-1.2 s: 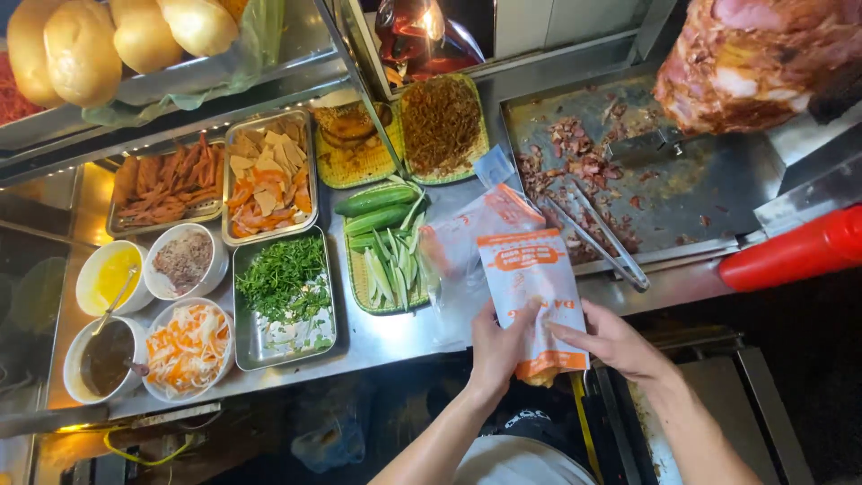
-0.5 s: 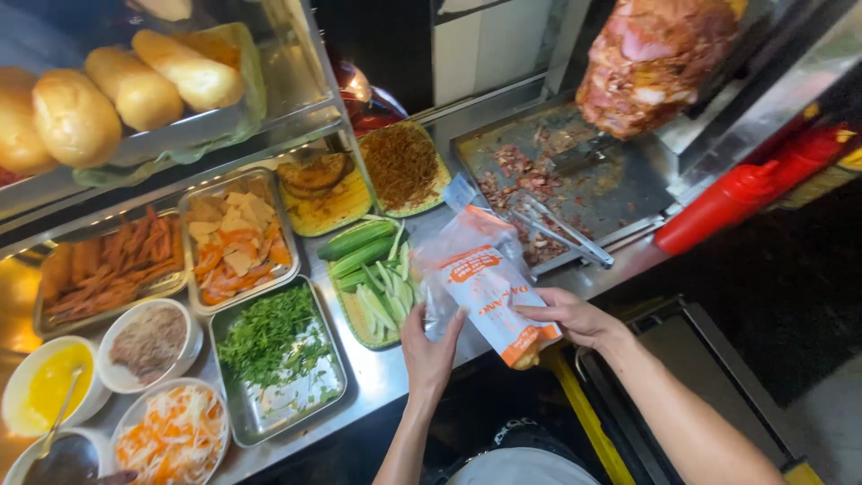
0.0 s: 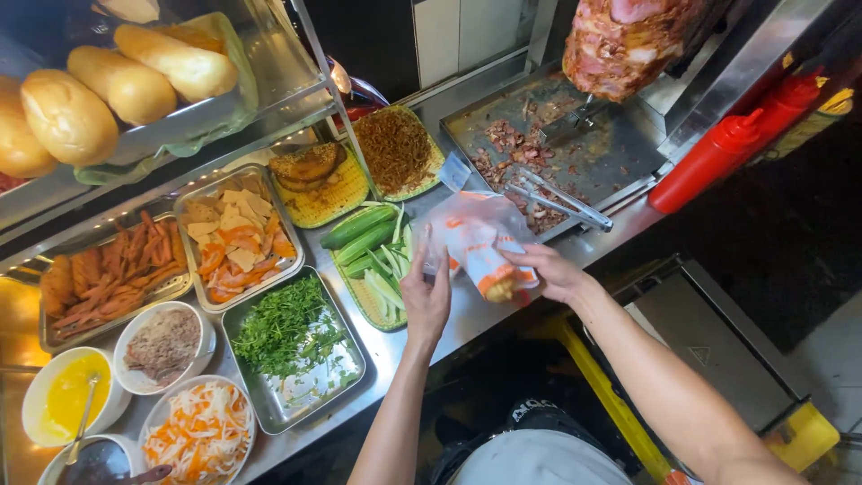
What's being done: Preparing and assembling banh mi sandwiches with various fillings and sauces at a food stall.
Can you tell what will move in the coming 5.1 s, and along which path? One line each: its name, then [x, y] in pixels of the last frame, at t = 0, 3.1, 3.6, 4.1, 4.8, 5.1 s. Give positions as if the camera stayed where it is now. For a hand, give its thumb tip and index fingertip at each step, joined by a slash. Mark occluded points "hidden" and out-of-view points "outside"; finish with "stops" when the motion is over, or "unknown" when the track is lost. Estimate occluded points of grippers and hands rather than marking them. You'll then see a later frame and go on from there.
baguette with wrinkled crust: [176, 61] [176, 61] [208, 45] [322, 189] [387, 307] [378, 314]
red-handled scissors: hidden [513, 260] [513, 260] [513, 260] [503, 263] [506, 291]
right hand: [506, 255]/[490, 252] [364, 10]/outside [215, 54]/[221, 38] [387, 233]/[374, 198] [523, 295]/[516, 261] [517, 316]/[510, 299]

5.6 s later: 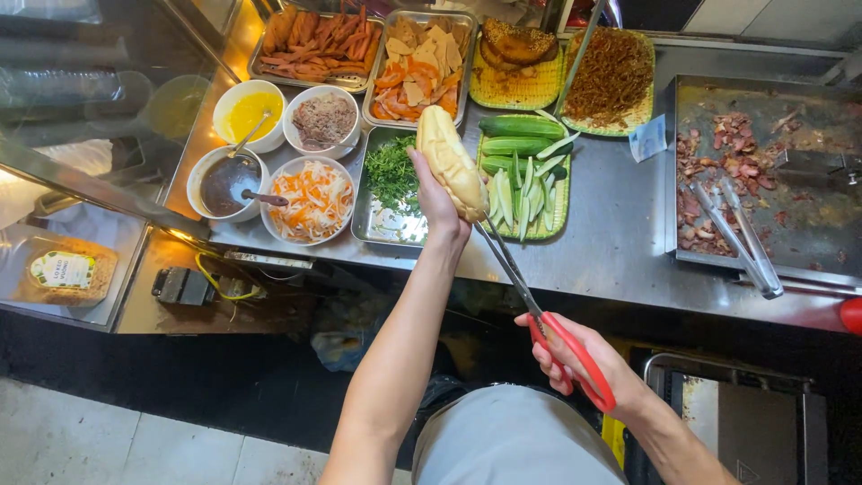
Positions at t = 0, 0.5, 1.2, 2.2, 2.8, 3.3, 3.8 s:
baguette with wrinkled crust: [451, 163] [472, 167] [496, 197] outside stops
smooth baguette: hidden hidden hidden outside [435, 19] [442, 145] [467, 161]
red-handled scissors: [541, 321] [525, 294] [535, 246] [637, 299] [580, 268] [532, 294] [532, 280]
left hand: [409, 154]/[451, 145] [431, 159]/[468, 148] [474, 199]/[502, 196] outside [383, 35]/[415, 21] [413, 132]/[454, 131] [449, 149]/[470, 147]
right hand: [545, 331]/[519, 323] [523, 302]/[504, 291] [544, 255]/[504, 262] [639, 311]/[611, 301] [579, 280]/[559, 268] [533, 310]/[508, 296] [538, 287]/[508, 288]

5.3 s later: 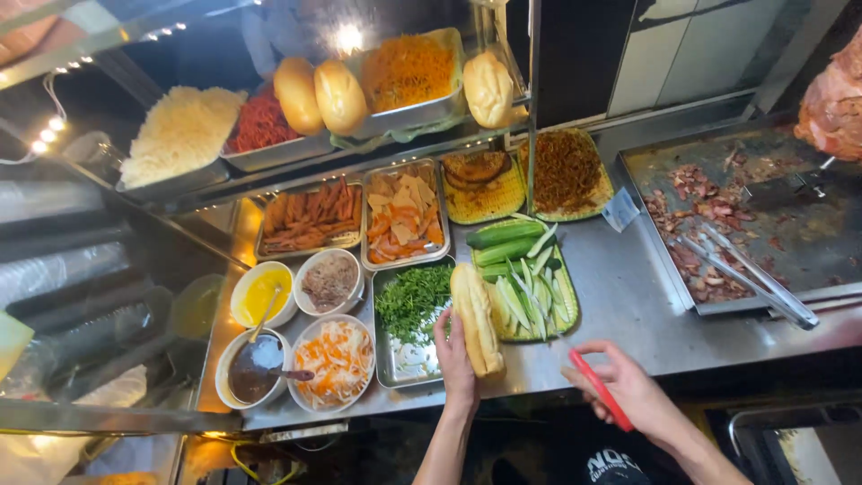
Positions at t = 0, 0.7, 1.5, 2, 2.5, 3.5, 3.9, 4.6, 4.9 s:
smooth baguette: [475, 319] [611, 268] [570, 275] [441, 333] [366, 328] [180, 398] [193, 383] [191, 346] [201, 343]
red-handled scissors: [582, 364] [602, 331] [619, 303] stops
metal butter spoon: [265, 314] [265, 314] [265, 314] [265, 314] [265, 314] [252, 294] [250, 312] [230, 336] [248, 306]
left hand: [457, 319]/[456, 304] [620, 289]/[597, 266] [579, 314]/[547, 268] [427, 383]/[406, 316] [367, 387]/[331, 336] [214, 424]/[161, 408] [229, 404]/[169, 391] [231, 372]/[164, 350] [238, 380]/[171, 352]
right hand: [574, 371]/[570, 363] [611, 274]/[611, 243] [582, 294]/[575, 249] [457, 372]/[458, 295] [390, 362]/[379, 287] [239, 301]/[245, 294] [247, 307]/[253, 306] [265, 344]/[253, 342] [270, 301]/[271, 306]

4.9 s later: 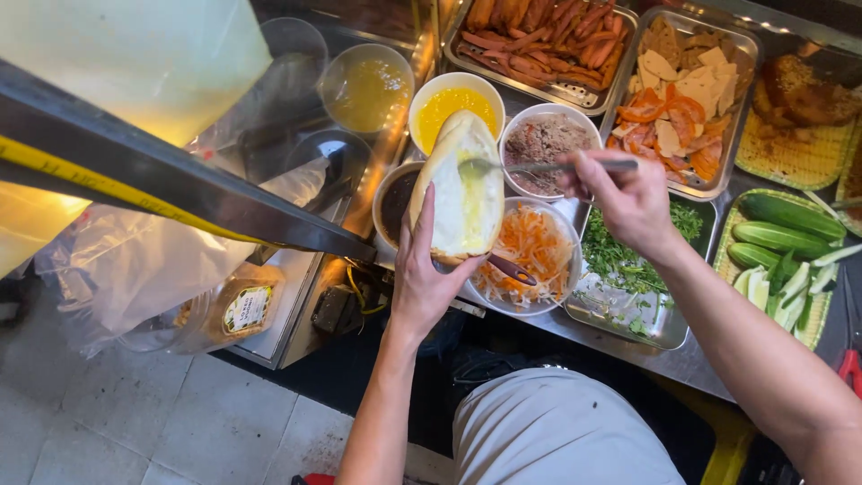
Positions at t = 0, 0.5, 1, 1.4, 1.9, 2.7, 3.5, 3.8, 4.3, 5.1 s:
smooth baguette: [459, 187] [409, 179] [436, 188] [461, 185] [486, 181] [523, 175] [526, 196] [476, 202] [468, 200] [488, 163]
metal butter spoon: [539, 167] [491, 173] [459, 140] stops
metal pate spoon: hidden hidden [555, 192] [574, 200] [586, 186] [630, 159] [566, 196] [545, 187] [576, 193] [575, 192]
left hand: [484, 258]/[423, 182] [447, 240]/[376, 179] [463, 246]/[402, 186] [482, 242]/[433, 180] [502, 235]/[462, 167] [526, 254]/[485, 165] [525, 277]/[483, 193] [496, 260]/[432, 196] [484, 256]/[434, 186] [502, 236]/[444, 156]
right hand: [573, 178]/[555, 180] [525, 213]/[508, 198] [558, 205]/[569, 172] [588, 207]/[581, 198] [632, 187]/[611, 184] [680, 167]/[656, 162] [585, 207]/[581, 194] [566, 203]/[563, 194] [587, 199]/[578, 197] [595, 212]/[589, 197]

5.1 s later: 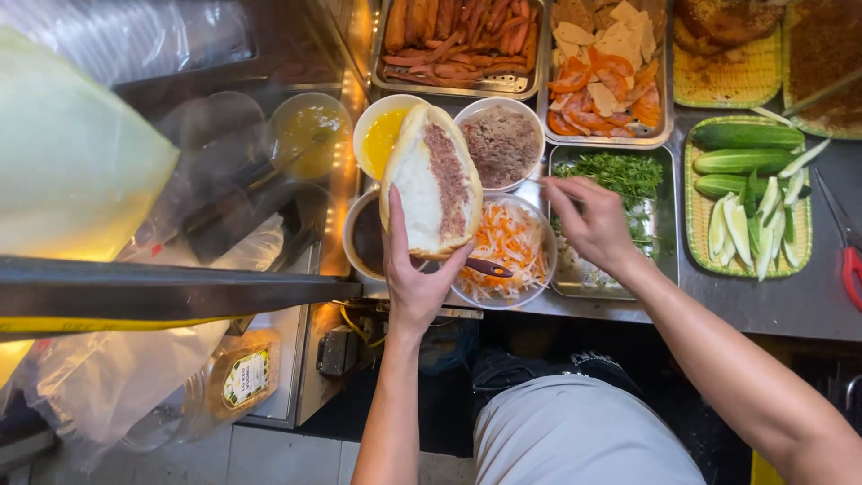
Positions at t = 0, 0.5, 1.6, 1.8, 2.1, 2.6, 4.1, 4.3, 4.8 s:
smooth baguette: [432, 181] [656, 215] outside [840, 276] [822, 277] [800, 289] [666, 115] stops
metal pate spoon: [533, 179] [577, 181] stops
left hand: [468, 245]/[388, 186] [714, 297]/[685, 205] outside outside/[859, 269] outside/[831, 271] [851, 363]/[810, 266] outside outside outside
right hand: [553, 194]/[543, 182] outside outside outside outside outside outside outside outside

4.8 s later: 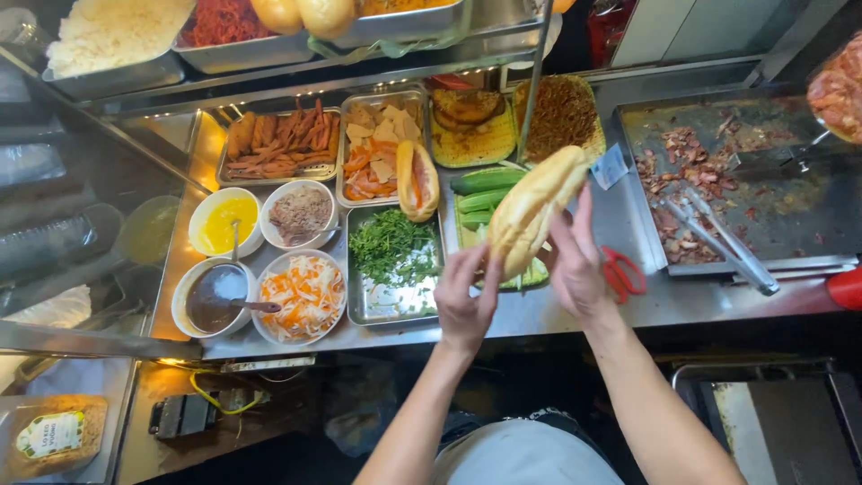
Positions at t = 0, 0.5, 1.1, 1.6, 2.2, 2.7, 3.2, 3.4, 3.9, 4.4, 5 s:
baguette with wrinkled crust: [535, 212] [400, 269] [394, 237] [328, 242] [133, 318] [141, 310] [139, 299] [144, 284] [152, 273] [140, 278] [179, 261]
metal butter spoon: [234, 240] [234, 240] [234, 240] [234, 240] [228, 236] [235, 233] [244, 232] [219, 248] [236, 217] [232, 226] hidden
metal pate spoon: [325, 230] [325, 230] [325, 230] hidden hidden hidden hidden hidden hidden hidden [283, 238]
left hand: [490, 251]/[479, 234] [374, 288]/[363, 261] [383, 263]/[353, 219] [329, 286]/[307, 253] [183, 337]/[95, 331] [183, 330]/[107, 317] [185, 322]/[107, 301] [189, 311]/[113, 288] [196, 308]/[117, 274] [190, 310]/[105, 284] [219, 296]/[153, 266]
right hand: [558, 216]/[570, 176] [419, 265]/[441, 217] [408, 250]/[407, 194] [343, 257]/[338, 197] [227, 266]/[208, 251] [206, 228]/[212, 227] [231, 216]/[227, 224] [205, 241]/[203, 240] [213, 217]/[209, 220] [225, 246]/[216, 240] [281, 238]/[282, 233]

